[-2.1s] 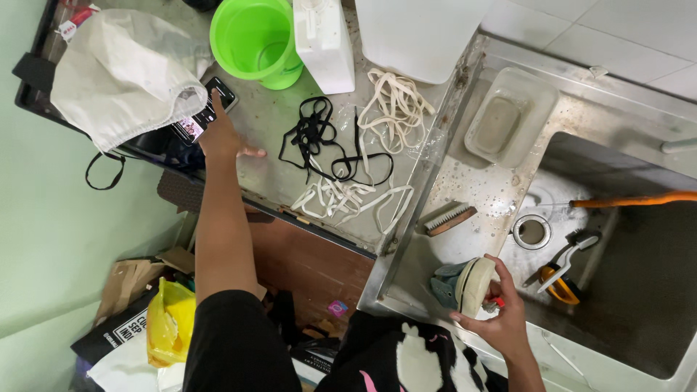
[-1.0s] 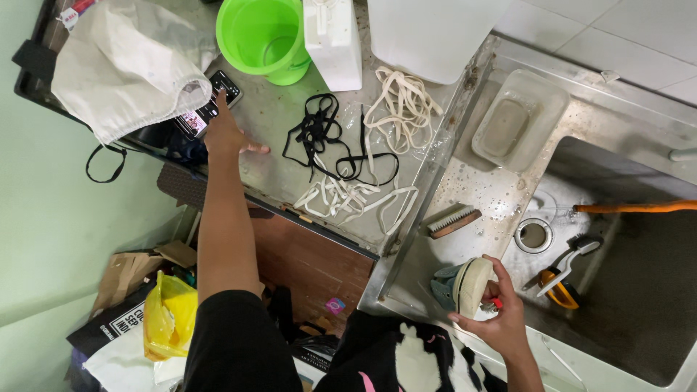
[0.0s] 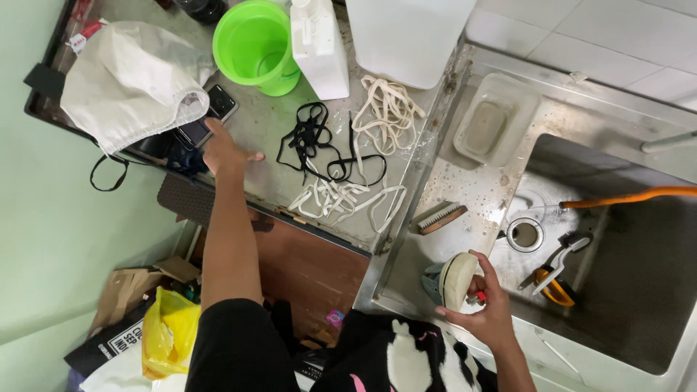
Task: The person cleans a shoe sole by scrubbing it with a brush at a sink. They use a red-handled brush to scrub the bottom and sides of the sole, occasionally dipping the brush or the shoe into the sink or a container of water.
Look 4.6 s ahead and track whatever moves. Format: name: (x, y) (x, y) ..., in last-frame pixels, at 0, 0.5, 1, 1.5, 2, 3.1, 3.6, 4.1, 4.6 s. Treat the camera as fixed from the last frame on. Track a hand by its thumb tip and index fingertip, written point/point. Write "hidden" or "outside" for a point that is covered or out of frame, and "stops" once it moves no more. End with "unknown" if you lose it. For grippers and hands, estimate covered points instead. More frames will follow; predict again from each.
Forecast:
sneaker with cream sole: (453, 282) (453, 277) (463, 288) (432, 290) (431, 291) (437, 275) (448, 269) (445, 260) (454, 263)
red-handled brush: (479, 296) (469, 297) (490, 284) (469, 279) (469, 280) (493, 250) (500, 263) (497, 267) (505, 270)
left hand: (261, 156)/(205, 121) (454, 276)/(441, 237) (441, 282)/(429, 278) (402, 297)/(388, 288) (405, 296)/(392, 287) (409, 266)/(400, 252) (428, 250)/(423, 235) (435, 246)/(433, 232) (445, 251)/(440, 238)
right hand: (439, 311)/(473, 253) (425, 307)/(478, 252) (486, 280)/(482, 275) (451, 273)/(453, 270) (450, 280)/(446, 275) (470, 258)/(472, 255) (476, 268)/(477, 265) (469, 278)/(469, 272) (479, 281)/(477, 274)

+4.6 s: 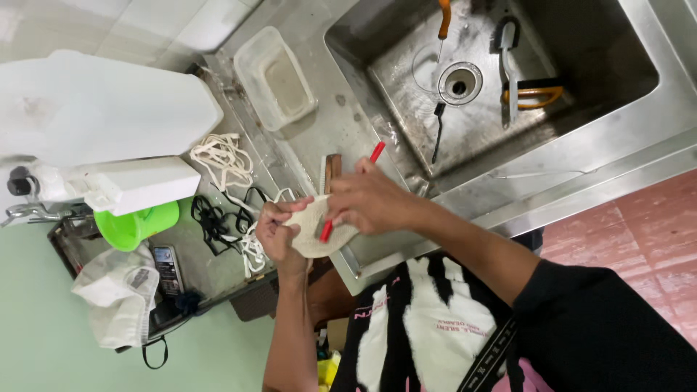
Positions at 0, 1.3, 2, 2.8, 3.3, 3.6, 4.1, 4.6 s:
sneaker with cream sole: (317, 228) (329, 227) (333, 235) (342, 230) (338, 232) (333, 247) (337, 258) (334, 257)
red-handled brush: (351, 194) (352, 188) (360, 203) (365, 180) (372, 188) (361, 219) (364, 223) (357, 224)
left hand: (294, 230)/(283, 225) (302, 224)/(296, 222) (268, 249)/(318, 228) (270, 261)/(317, 224) (260, 264)/(307, 232) (266, 275)/(305, 250) (284, 283)/(312, 261) (280, 277)/(310, 261)
right hand: (329, 228)/(335, 220) (330, 225)/(340, 215) (335, 237)/(346, 225) (335, 206)/(347, 197) (345, 207)/(357, 199) (327, 235)/(339, 227) (334, 241)/(348, 236) (324, 245)/(339, 238)

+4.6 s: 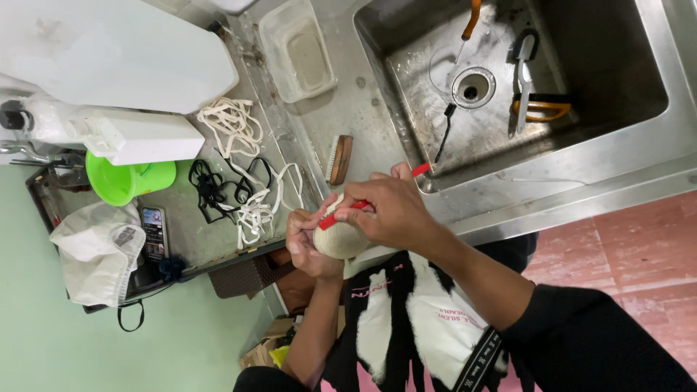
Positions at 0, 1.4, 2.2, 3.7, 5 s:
red-handled brush: (369, 200) (380, 197) (386, 190) (373, 215) (428, 183)
left hand: (286, 245)/(315, 233) (293, 239)/(325, 232) (288, 236)/(316, 228) (297, 246)/(291, 253) (288, 234)/(300, 232)
right hand: (335, 216)/(349, 212) (347, 217)/(360, 211) (353, 201)/(364, 197) (349, 216)/(355, 217) (407, 183)/(411, 177)

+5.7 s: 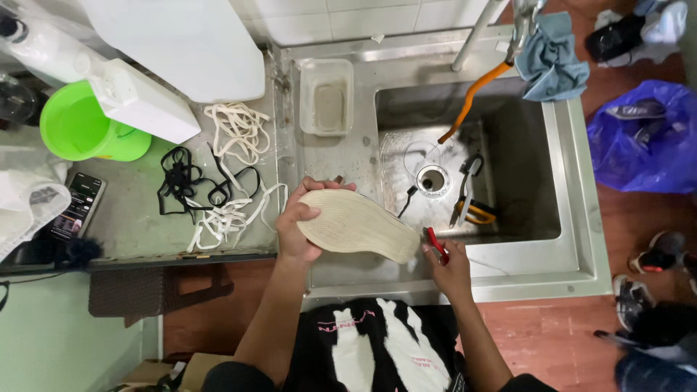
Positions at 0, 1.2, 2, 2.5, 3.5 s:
sneaker with cream sole: (355, 224) (331, 219) (339, 220) (338, 220) (345, 217)
red-handled brush: (436, 244) (405, 254) (356, 255) (356, 252) (363, 236)
left hand: (316, 215)/(321, 191) (293, 205)/(295, 199) (309, 220)/(317, 219) (306, 226)/(308, 231) (311, 219)/(317, 227)
right hand: (425, 248)/(432, 246) (403, 261)/(405, 251) (373, 274)/(355, 253) (364, 266)/(351, 251) (364, 245)/(356, 229)

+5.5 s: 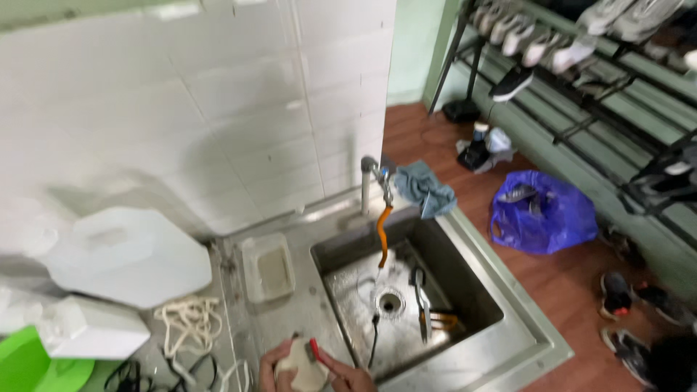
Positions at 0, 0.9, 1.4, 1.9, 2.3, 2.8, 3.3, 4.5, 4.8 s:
sneaker with cream sole: (302, 367) (298, 356) (303, 357) (297, 360) (292, 361) (295, 358) stops
red-handled brush: (318, 353) (313, 353) (322, 343) (320, 365) (317, 358) (327, 357) (327, 343) (335, 359) (334, 356)
left hand: (293, 374)/(294, 354) (277, 366)/(271, 354) (288, 370)/(281, 360) (267, 379)/(260, 368) (257, 381)/(252, 370) (255, 377)/(251, 365) (248, 373)/(245, 361) (249, 373)/(244, 361) (252, 369)/(248, 359)
right hand: (331, 373)/(317, 350) (327, 376)/(311, 349) (331, 362)/(317, 336) (333, 389)/(318, 362) (329, 382)/(314, 354) (337, 381)/(323, 352) (335, 365)/(325, 338) (346, 385)/(332, 355) (347, 383)/(333, 354)

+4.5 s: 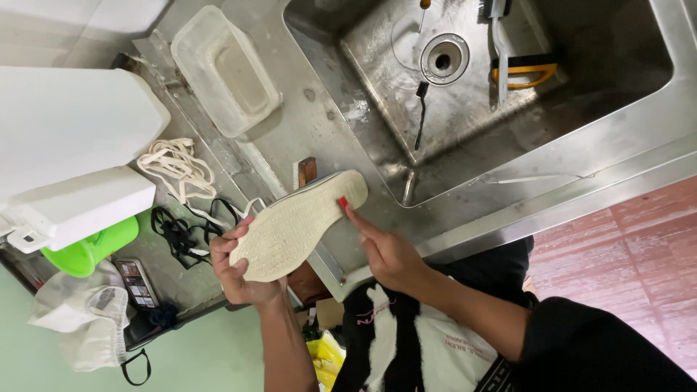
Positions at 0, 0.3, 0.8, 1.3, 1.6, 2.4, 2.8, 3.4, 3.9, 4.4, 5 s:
sneaker with cream sole: (294, 226) (295, 225) (295, 226) (301, 228) (302, 230) (305, 233) (310, 235) (309, 238) (317, 243) (317, 246) (325, 248)
red-handled brush: (350, 212) (347, 209) (339, 198) (350, 209) (341, 211) (340, 217) (338, 198) (340, 231) (327, 230) (331, 287) (317, 256)
left hand: (241, 266)/(232, 251) (241, 264)/(234, 250) (241, 263)/(233, 250) (247, 268)/(237, 254) (251, 273)/(239, 258) (259, 274)/(247, 261) (265, 276)/(253, 263) (270, 275)/(258, 263) (286, 276)/(272, 266) (287, 285)/(274, 276) (302, 280)/(289, 270)
right hand: (367, 239)/(345, 209) (368, 237)/(345, 207) (357, 224)/(335, 192) (366, 239)/(344, 202) (356, 240)/(338, 206) (359, 243)/(336, 206) (353, 232)/(331, 196) (361, 260)/(335, 226) (348, 256)/(323, 226) (360, 314)/(327, 285) (346, 282)/(314, 253)

